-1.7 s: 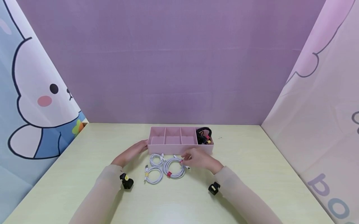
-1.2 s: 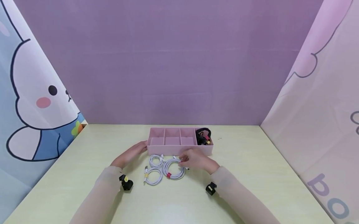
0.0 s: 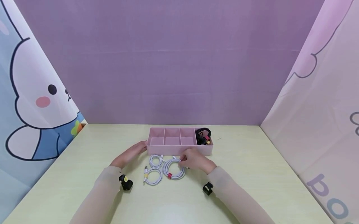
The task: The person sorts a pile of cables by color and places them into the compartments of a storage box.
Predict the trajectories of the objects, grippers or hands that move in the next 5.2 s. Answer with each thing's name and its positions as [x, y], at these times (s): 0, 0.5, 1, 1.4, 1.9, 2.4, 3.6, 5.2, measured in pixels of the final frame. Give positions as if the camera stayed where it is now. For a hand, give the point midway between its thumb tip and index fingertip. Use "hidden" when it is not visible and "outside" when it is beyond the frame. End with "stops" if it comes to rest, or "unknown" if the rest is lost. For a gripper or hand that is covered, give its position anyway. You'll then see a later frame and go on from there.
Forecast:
coiled white cable with red ties: [175, 169] [175, 170] [175, 169] [176, 166] [176, 163] [175, 160] [175, 149] [176, 138]
right hand: [178, 164] [178, 164] [180, 163] [180, 161] [180, 157] [179, 154] [179, 143] [181, 135]

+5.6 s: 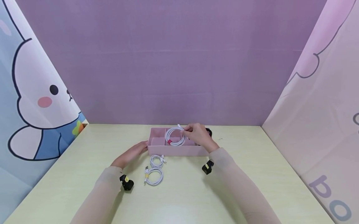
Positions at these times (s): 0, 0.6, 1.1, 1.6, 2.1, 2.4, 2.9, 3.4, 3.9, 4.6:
right hand: [181, 133] [180, 132] [179, 132] [179, 132] [180, 131] [178, 131] [177, 133] [175, 137] [172, 142] [170, 150]

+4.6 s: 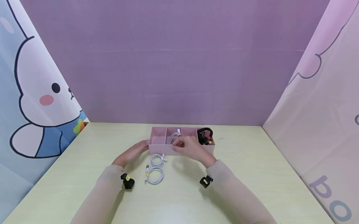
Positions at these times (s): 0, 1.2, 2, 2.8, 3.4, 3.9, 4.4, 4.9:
right hand: [171, 148] [165, 162] [162, 169] [160, 174] [163, 174] [163, 173] [163, 170] [163, 167]

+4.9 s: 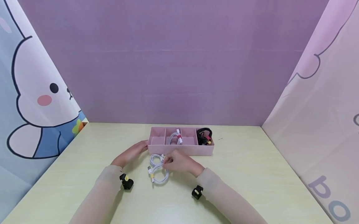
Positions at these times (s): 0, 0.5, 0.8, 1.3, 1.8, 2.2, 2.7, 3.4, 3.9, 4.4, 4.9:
coiled white cable with yellow tie: [159, 175] [161, 171] [161, 167] [166, 159] [168, 152] [169, 149] [171, 145] [174, 141] [174, 138] [174, 135] [174, 135]
right hand: [162, 167] [163, 161] [164, 158] [168, 152] [171, 145] [172, 143] [173, 140] [177, 135] [178, 132] stops

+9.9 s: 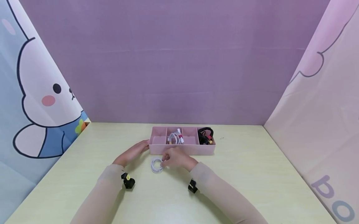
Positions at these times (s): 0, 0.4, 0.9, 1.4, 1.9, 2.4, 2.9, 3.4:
small coiled white cable with white tie: [158, 165] [161, 168] [161, 168] [163, 168] [163, 167] [164, 166] [165, 165] [165, 164]
right hand: [161, 164] [165, 165] [167, 168] [169, 167] [166, 164] [164, 163] [165, 161] [166, 158]

